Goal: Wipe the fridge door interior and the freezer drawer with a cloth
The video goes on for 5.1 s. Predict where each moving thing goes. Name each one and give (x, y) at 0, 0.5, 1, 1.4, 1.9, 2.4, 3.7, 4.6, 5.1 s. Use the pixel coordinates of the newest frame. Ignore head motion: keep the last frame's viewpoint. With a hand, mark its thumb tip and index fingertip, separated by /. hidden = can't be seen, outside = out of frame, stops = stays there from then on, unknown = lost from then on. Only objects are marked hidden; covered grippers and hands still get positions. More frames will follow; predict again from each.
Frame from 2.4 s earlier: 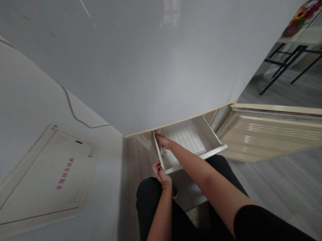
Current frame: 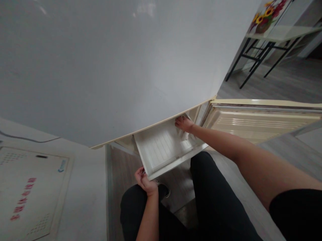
white cleaning cloth: (183, 130) (183, 127) (175, 143) (166, 162) (167, 159) (186, 148) (187, 140) (183, 152) (198, 170)
left hand: (145, 174)/(143, 169) (145, 174)/(143, 169) (146, 174)/(143, 169) (145, 174)/(144, 169) (145, 174)/(143, 169) (145, 174)/(144, 169) (144, 172)/(143, 169) (185, 163)/(186, 163) (229, 213)/(225, 180)
right hand: (180, 129)/(178, 130) (181, 122)/(178, 122) unknown

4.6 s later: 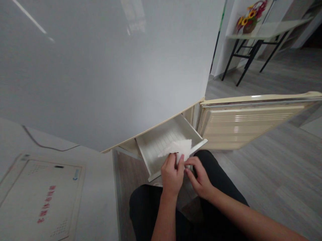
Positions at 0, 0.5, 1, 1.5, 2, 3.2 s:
white cleaning cloth: (178, 149) (193, 165) (175, 168) (163, 169) (196, 144) (172, 163)
left hand: (180, 159)/(181, 159) (221, 199)/(216, 170) (151, 168)/(144, 162) (152, 171)/(149, 164) (149, 173)/(151, 166) (149, 172)/(153, 173)

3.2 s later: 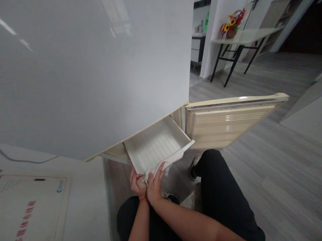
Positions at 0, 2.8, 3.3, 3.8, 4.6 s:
white cleaning cloth: (162, 165) (170, 172) (166, 174) stops
right hand: (153, 173)/(164, 163) (171, 160)/(165, 161) unknown

